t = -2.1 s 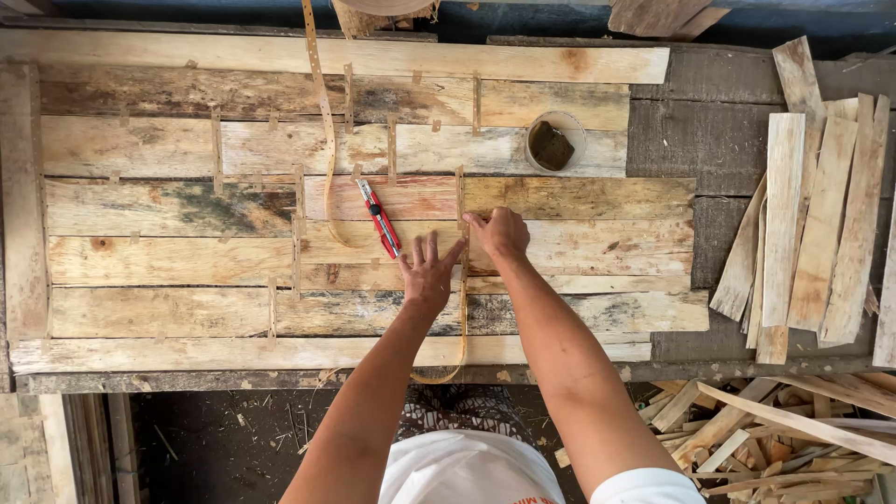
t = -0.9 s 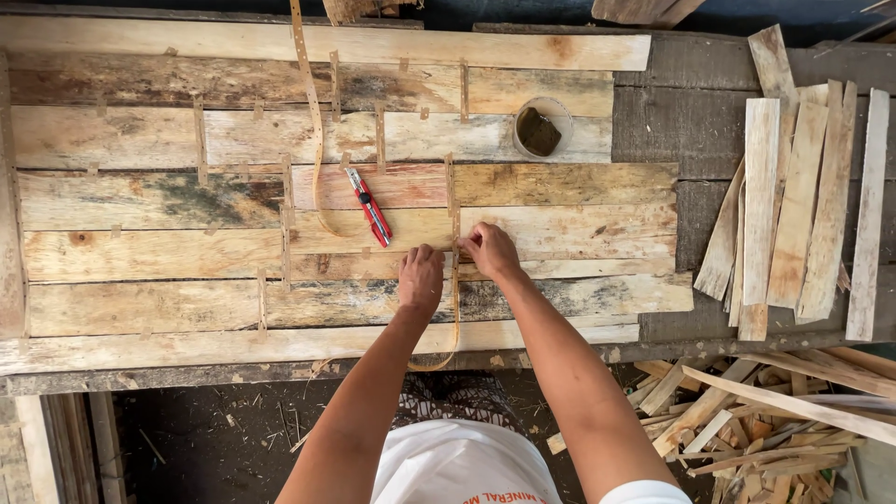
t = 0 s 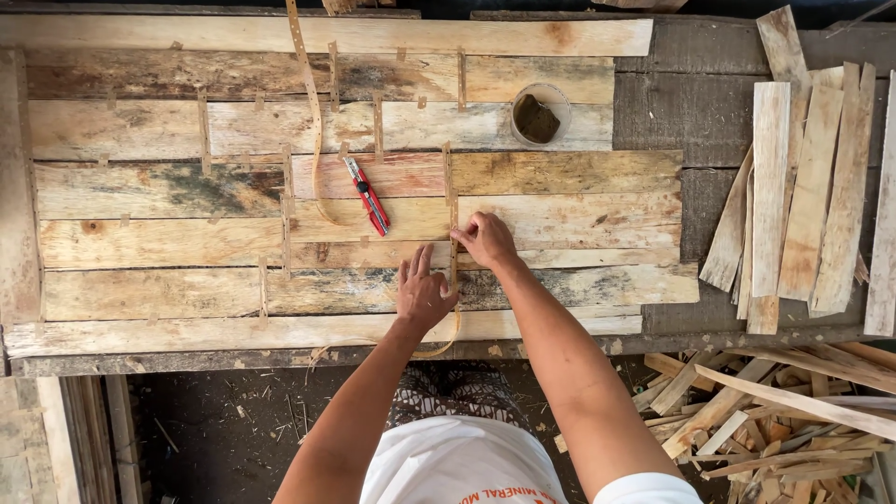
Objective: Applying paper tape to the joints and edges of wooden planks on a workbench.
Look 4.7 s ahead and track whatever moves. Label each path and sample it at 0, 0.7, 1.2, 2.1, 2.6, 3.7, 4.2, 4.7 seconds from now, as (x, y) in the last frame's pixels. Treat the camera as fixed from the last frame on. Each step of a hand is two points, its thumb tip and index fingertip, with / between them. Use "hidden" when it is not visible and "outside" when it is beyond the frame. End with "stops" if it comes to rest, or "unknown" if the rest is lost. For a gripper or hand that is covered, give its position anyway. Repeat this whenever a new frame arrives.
left hand: (458, 298)/(441, 297) (457, 300)/(449, 300) (459, 301)/(449, 301) (457, 298)/(450, 299) (457, 296)/(450, 298) (455, 294)/(448, 297) (457, 295)/(450, 297) (464, 296)/(459, 293)
right hand: (450, 235)/(472, 235) (455, 234)/(475, 234) (454, 237)/(476, 235) (453, 256)/(474, 233) (453, 263)/(474, 235) (454, 272)/(474, 249) stops

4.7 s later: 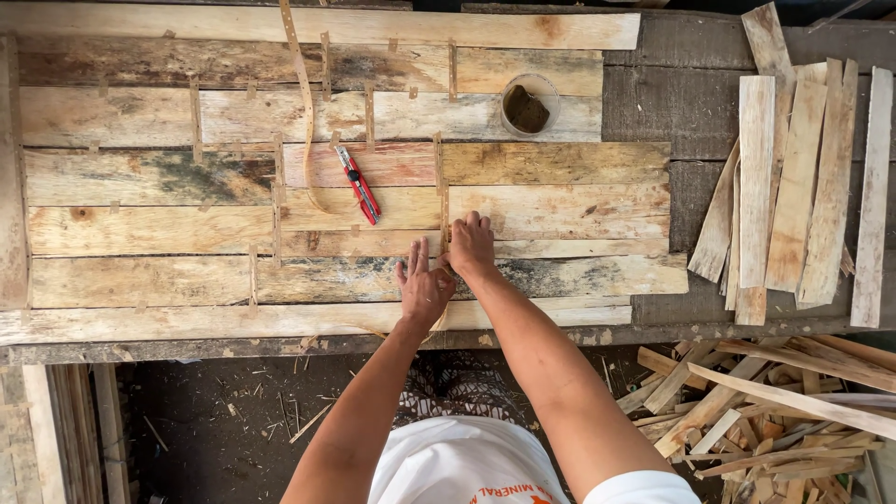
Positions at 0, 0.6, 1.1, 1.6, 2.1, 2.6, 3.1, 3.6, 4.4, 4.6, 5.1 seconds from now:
strip of brown paper tape: (444, 297) (430, 294) (411, 307) (411, 302) (411, 302) (413, 300) (415, 295) (416, 290) (419, 282) (420, 282) (423, 289)
left hand: (452, 287)/(448, 284) (440, 292)/(435, 291) (434, 266)/(425, 266) (434, 261)/(424, 265) (433, 264)/(423, 266) (433, 260)/(422, 246) (430, 254)/(420, 258) (430, 253)/(418, 258) (424, 237)/(417, 246) (413, 230)/(417, 242) (407, 232)/(413, 239)
right hand: (442, 262)/(456, 231) (440, 262)/(456, 236) (439, 233)/(464, 221) (434, 226)/(459, 227) (440, 257)/(466, 216) (453, 219)/(467, 220) (439, 265)/(460, 216) (439, 223)/(462, 226) (444, 212)/(457, 220) (440, 240)/(439, 245) (428, 252)/(426, 254)

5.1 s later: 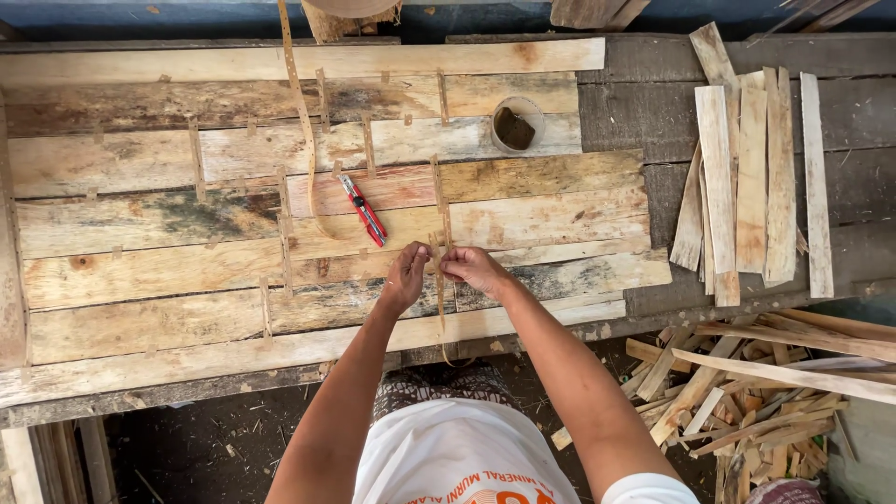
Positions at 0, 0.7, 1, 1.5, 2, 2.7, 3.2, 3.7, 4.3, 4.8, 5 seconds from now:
strip of brown paper tape: (441, 301) (440, 286) (471, 231) (492, 179) (491, 176) (498, 165) (482, 198) (462, 212) (462, 218) (460, 224) (457, 223)
left hand: (423, 248)/(428, 254) (459, 250)/(462, 255) (478, 223)/(482, 231) (503, 161)/(503, 176) (507, 148)/(501, 173) (503, 165)/(496, 187) (474, 217)/(463, 236) (456, 226)/(451, 246) (457, 231)/(451, 251) (458, 235)/(453, 255) (459, 236)/(457, 248)
right hand: (441, 266)/(440, 268) (480, 215)/(482, 216) (505, 186)/(519, 175) (528, 130)/(547, 116) (498, 151)/(527, 139) (501, 148)/(526, 145) (509, 137)/(528, 148) (537, 127)/(541, 132) (495, 176)/(494, 176) stops

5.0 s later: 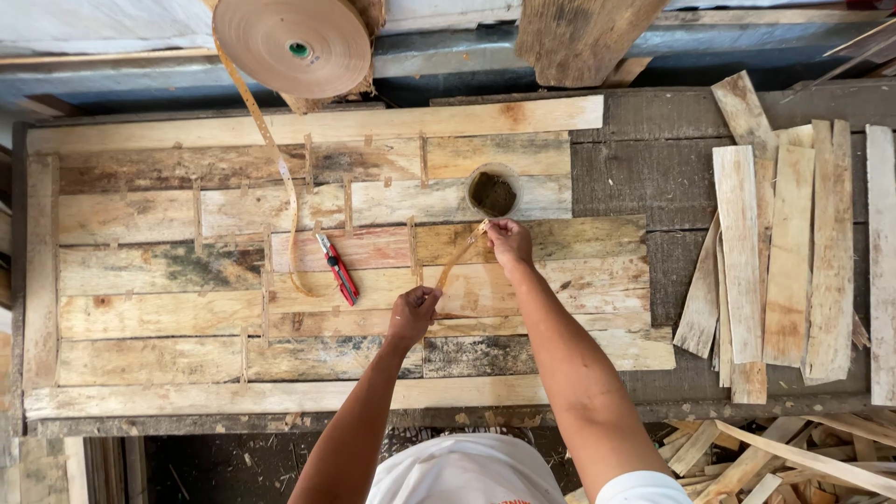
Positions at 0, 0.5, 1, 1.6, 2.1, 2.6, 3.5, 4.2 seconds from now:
strip of brown paper tape: (445, 274) (457, 298) (433, 409) (432, 392) (433, 388) (429, 379) (429, 376) (428, 370)
left hand: (439, 291)/(439, 302) (441, 328)/(445, 334) (424, 429)/(421, 433) (416, 455)/(401, 434) (410, 391)/(419, 367) (410, 381)/(421, 365) stops
right hand: (487, 222)/(487, 224) (485, 230)/(486, 233) (440, 321)/(444, 322) (443, 343)/(448, 343) (443, 352)/(447, 351) (434, 337)/(440, 334) (427, 327)/(434, 327) (430, 324)/(435, 322)

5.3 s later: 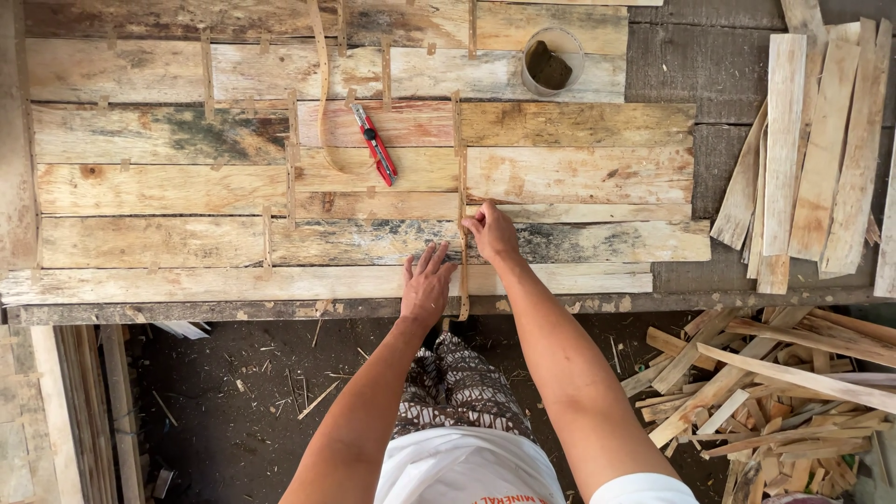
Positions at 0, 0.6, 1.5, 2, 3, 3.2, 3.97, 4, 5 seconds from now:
right hand: (461, 220)/(477, 222) (468, 224)/(482, 230) (458, 234)/(483, 236) (457, 242)/(484, 237) (458, 255)/(481, 238) (458, 257)/(480, 240) (460, 278)/(478, 245) (460, 279)/(478, 245) (458, 245)/(482, 240)

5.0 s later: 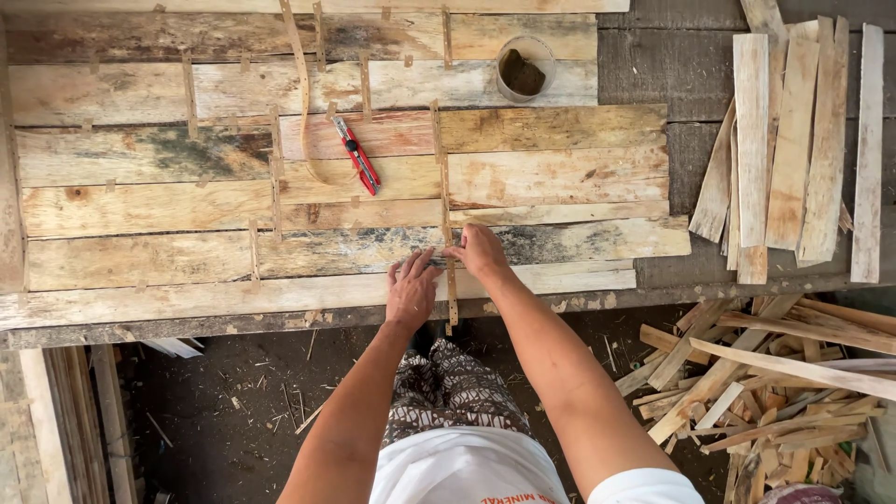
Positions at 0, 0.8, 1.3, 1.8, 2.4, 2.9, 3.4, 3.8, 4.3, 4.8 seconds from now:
left hand: (430, 286)/(439, 271) (427, 288)/(436, 274) (426, 289)/(435, 274) (426, 287)/(434, 272) (427, 290)/(436, 273) (444, 293)/(435, 292) (458, 306)/(442, 319) (460, 310)/(447, 321) stops
right hand: (443, 252)/(466, 246) (438, 242)/(468, 246) (437, 236)/(467, 249) (438, 251)/(464, 248) (443, 271)/(462, 248) (442, 285)/(461, 246) stops

